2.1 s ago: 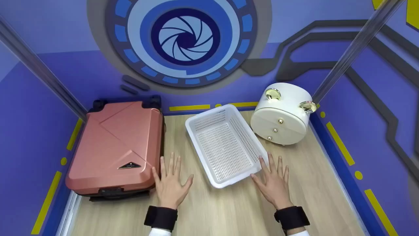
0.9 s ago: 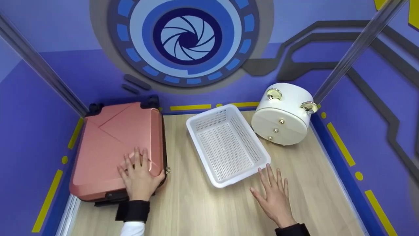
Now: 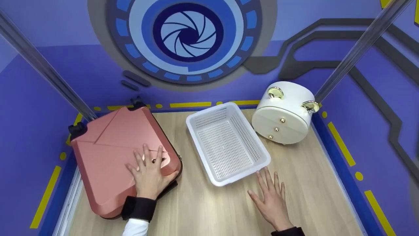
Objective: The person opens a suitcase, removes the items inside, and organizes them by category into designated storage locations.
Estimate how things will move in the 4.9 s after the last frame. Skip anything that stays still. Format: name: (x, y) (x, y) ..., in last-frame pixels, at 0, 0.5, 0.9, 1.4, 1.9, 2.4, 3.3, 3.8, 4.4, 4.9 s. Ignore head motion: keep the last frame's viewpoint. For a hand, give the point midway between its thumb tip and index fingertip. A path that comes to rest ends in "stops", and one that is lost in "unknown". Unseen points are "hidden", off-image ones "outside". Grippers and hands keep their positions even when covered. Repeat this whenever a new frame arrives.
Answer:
pink hard-shell suitcase: (124, 159) (131, 160) (130, 160) (130, 160) (130, 160) (130, 161) (131, 161) (132, 158) stops
left hand: (173, 162) (179, 165) (179, 164) (179, 164) (179, 165) (179, 165) (180, 163) (183, 155) (155, 178) (151, 180)
right hand: (255, 182) (224, 175) (195, 166) (190, 162) (193, 166) (194, 169) (196, 180) (191, 185) stops

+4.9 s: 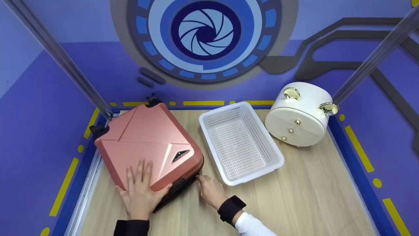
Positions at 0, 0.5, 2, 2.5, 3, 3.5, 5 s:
left hand: (164, 176) (174, 170) (187, 165) (183, 179) (189, 171) (193, 166) (193, 163)

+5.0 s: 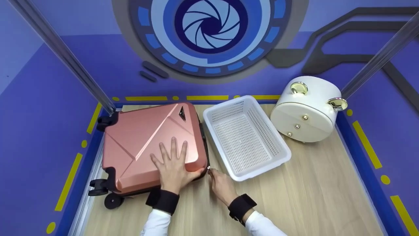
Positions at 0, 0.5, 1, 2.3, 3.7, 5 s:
left hand: (198, 159) (200, 155) (198, 158) (206, 183) (145, 204) (138, 213)
right hand: (212, 175) (211, 179) (203, 185) (184, 158) (185, 158) (190, 147)

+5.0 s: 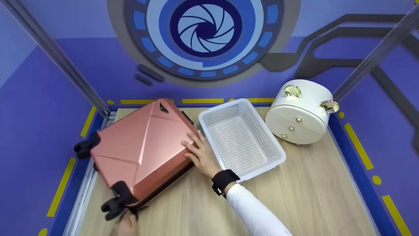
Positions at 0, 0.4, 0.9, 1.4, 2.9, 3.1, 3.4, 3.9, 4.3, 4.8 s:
pink hard-shell suitcase: (143, 151) (146, 151) (150, 147) stops
left hand: (133, 217) (167, 213) (194, 193) (195, 195) (139, 205) (131, 205) (124, 210) (115, 208) (113, 194) (113, 186)
right hand: (186, 150) (188, 152) (175, 170) (178, 169) stops

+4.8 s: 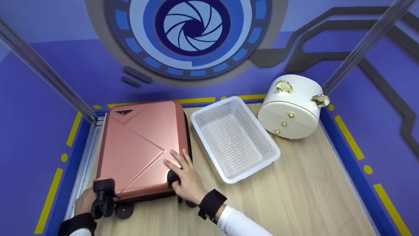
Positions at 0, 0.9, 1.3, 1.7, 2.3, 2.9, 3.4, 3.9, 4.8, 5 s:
pink hard-shell suitcase: (141, 151) (142, 151) (144, 151) (143, 151) (142, 148) (137, 148) (129, 146) (106, 147) (96, 149) (96, 148)
right hand: (173, 173) (178, 182) (181, 188) (182, 196) (172, 196) (185, 187) (184, 193) stops

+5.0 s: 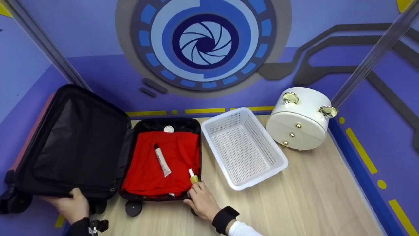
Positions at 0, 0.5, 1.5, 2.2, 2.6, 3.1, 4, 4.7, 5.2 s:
white perforated plastic basket: (244, 148) (244, 148) (242, 148) (236, 155) stops
folded red garment: (164, 163) (164, 163) (164, 163) (164, 163) (164, 163) (164, 163) (166, 156) (164, 158) (162, 148)
left hand: (60, 195) (99, 200) (234, 192) (218, 196) (215, 195) (162, 160) (146, 169) (151, 168) (146, 150)
right hand: (190, 200) (198, 197) (266, 165) (257, 190) (255, 192) (219, 166) (190, 161) (183, 163) (187, 151)

